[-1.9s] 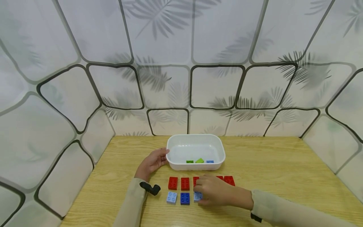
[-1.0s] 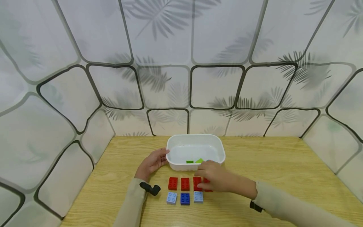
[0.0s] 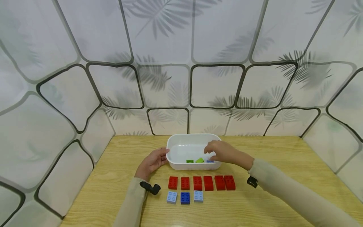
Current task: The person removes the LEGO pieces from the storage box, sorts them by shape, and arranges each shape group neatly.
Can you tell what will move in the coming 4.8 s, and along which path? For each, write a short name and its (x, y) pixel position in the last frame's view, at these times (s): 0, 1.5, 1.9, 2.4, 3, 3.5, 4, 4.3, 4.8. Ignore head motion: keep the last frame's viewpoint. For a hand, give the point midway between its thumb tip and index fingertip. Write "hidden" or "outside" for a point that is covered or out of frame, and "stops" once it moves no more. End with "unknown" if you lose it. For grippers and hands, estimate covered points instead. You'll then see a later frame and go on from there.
light blue square LEGO brick: (210, 161) (205, 152) (205, 153) (208, 149) (208, 165) (210, 180) (211, 192) (211, 196) (211, 196)
right hand: (207, 158) (204, 156) (204, 155) (205, 152) (210, 166) (211, 181) (213, 194) (212, 197) (212, 199)

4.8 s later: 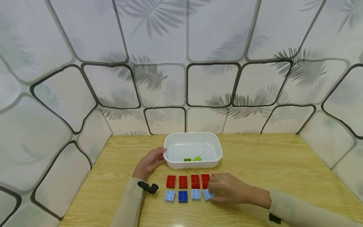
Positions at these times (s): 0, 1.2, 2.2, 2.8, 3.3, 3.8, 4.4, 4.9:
lime green square LEGO brick: (197, 159) (197, 159) (197, 159) (197, 157) (196, 156) (194, 153) (195, 152) (199, 150)
right hand: (209, 197) (210, 197) (200, 157) (198, 158) (196, 155) (193, 154) (194, 153) (197, 151)

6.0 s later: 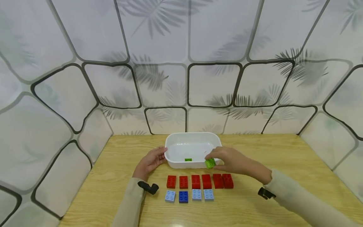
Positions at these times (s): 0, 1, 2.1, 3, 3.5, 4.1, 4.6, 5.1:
lime green square LEGO brick: (210, 163) (219, 185) (220, 193) stops
lime green square LEGO brick: (188, 160) (188, 160) (188, 160) (188, 160) (188, 160) (188, 160) (186, 158) (182, 156)
right hand: (209, 165) (216, 187) (218, 194) (212, 185) (196, 157) (188, 159) (188, 157) (181, 158)

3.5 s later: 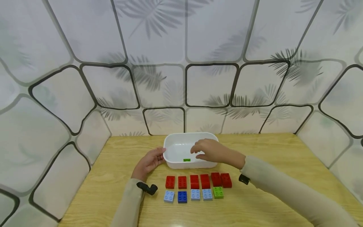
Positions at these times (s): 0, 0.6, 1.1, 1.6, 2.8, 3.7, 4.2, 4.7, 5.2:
lime green square LEGO brick: (187, 160) (187, 160) (185, 158) (180, 156) (187, 152) (205, 153) (214, 166) (224, 176) (227, 184)
right hand: (194, 157) (186, 159) (186, 157) (179, 158) (185, 154) (203, 156) (214, 168) (224, 178) (228, 186)

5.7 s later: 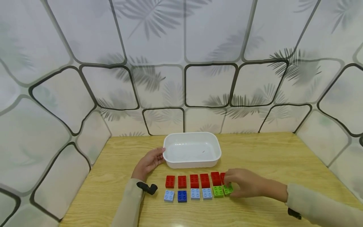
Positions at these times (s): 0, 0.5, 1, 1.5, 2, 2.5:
right hand: (229, 192) (229, 193) (229, 194) (228, 195) (226, 193) (221, 180)

